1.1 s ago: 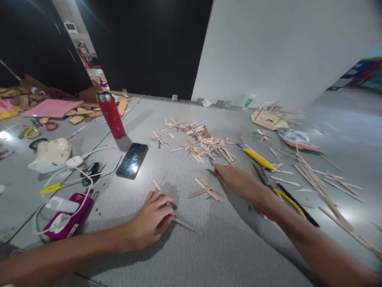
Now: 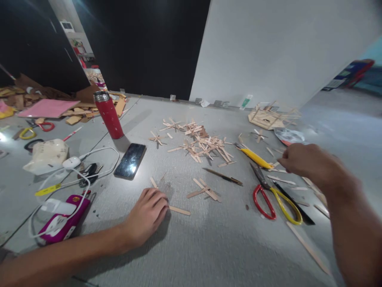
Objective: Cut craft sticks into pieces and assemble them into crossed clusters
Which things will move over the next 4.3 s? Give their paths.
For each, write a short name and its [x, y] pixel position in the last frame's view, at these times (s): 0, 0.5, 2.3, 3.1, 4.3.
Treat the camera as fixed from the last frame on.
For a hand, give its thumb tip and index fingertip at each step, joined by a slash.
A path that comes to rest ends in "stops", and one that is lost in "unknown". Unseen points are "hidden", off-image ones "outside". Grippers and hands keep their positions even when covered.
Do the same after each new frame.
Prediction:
black pen: [295, 204] hidden hidden [239, 204] [243, 197]
wooden craft stick: [177, 210] [173, 203] [202, 192] [205, 191] [203, 195]
left hand: [167, 205]/[169, 209] [155, 202]/[169, 200] [208, 216]/[206, 202] [212, 214]/[206, 197] [215, 220]/[212, 203]

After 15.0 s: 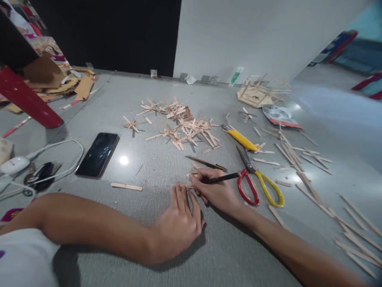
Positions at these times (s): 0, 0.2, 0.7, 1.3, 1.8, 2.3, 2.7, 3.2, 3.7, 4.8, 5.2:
black pen: [219, 179] [219, 178] [219, 179] [218, 180] [218, 178] [232, 169] [230, 170] [227, 174] [219, 180] [219, 197] [221, 178]
gold pen: [207, 163] [207, 163] [207, 163] [207, 163] [207, 163] [202, 155] [210, 166] stops
left hand: [202, 216]/[193, 193] [202, 216]/[193, 193] [202, 216]/[192, 193] [202, 216]/[192, 192] [201, 216]/[192, 193] [197, 215]/[191, 194] [196, 224]/[194, 211] [197, 225]/[195, 213] [200, 216]/[193, 197] [199, 215]/[191, 195] [200, 214]/[191, 194]
right hand: [186, 176]/[199, 191] [187, 174]/[199, 190] [188, 175]/[200, 190] [188, 176]/[200, 190] [188, 177]/[200, 190] [201, 160]/[211, 175] [198, 162]/[208, 177] [192, 167]/[205, 182] [187, 175]/[198, 189] [196, 173]/[195, 179] [200, 166]/[195, 161]

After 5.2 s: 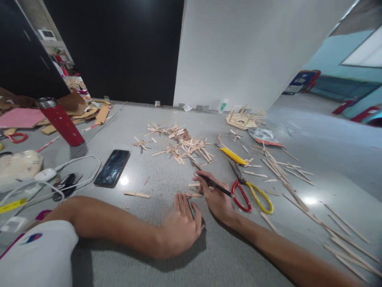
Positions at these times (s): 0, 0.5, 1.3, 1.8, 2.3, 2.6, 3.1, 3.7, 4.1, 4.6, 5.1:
black pen: [217, 187] [198, 179] [183, 175] [174, 166] stops
yellow utility knife: [232, 155] [232, 155] [232, 155] [232, 155] [233, 150] [249, 152] [238, 167] [245, 184] [240, 205] stops
scissors with red and yellow handles: [247, 189] [247, 189] [247, 189] [247, 189] [255, 198] [240, 196] stops
wooden craft stick: [192, 195] [192, 194] [190, 194] [192, 193] [191, 193] [190, 193] [195, 197] [202, 202] [205, 203] stops
left hand: [201, 222]/[193, 203] [203, 223]/[193, 203] [201, 223]/[193, 203] [200, 220]/[195, 200] [202, 220]/[196, 196] [203, 221]/[196, 198] [206, 225]/[199, 199] [209, 234]/[209, 208] [209, 232]/[199, 197] stops
right hand: [198, 176]/[194, 173] [199, 177]/[194, 163] [197, 180]/[194, 159] [218, 162]/[212, 159] [239, 150]/[233, 151] [253, 142]/[255, 142] [231, 158]/[240, 154] [219, 177]/[217, 186] [212, 194]/[210, 197] [208, 196]/[210, 203] [208, 196]/[209, 204]

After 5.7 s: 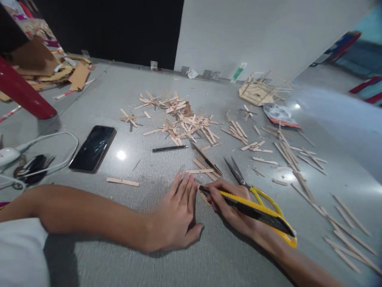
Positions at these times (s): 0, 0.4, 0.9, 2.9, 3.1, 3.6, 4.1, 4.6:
yellow utility knife: [249, 210] [250, 209] [248, 207] [249, 204] [249, 204] [250, 204] [248, 204] [248, 217]
right hand: [208, 186]/[207, 196] [207, 186]/[207, 196] [206, 185]/[212, 201] [202, 185]/[206, 193] [202, 185]/[208, 196] [202, 184]/[209, 196] [201, 183]/[210, 197] [202, 188]/[216, 203]

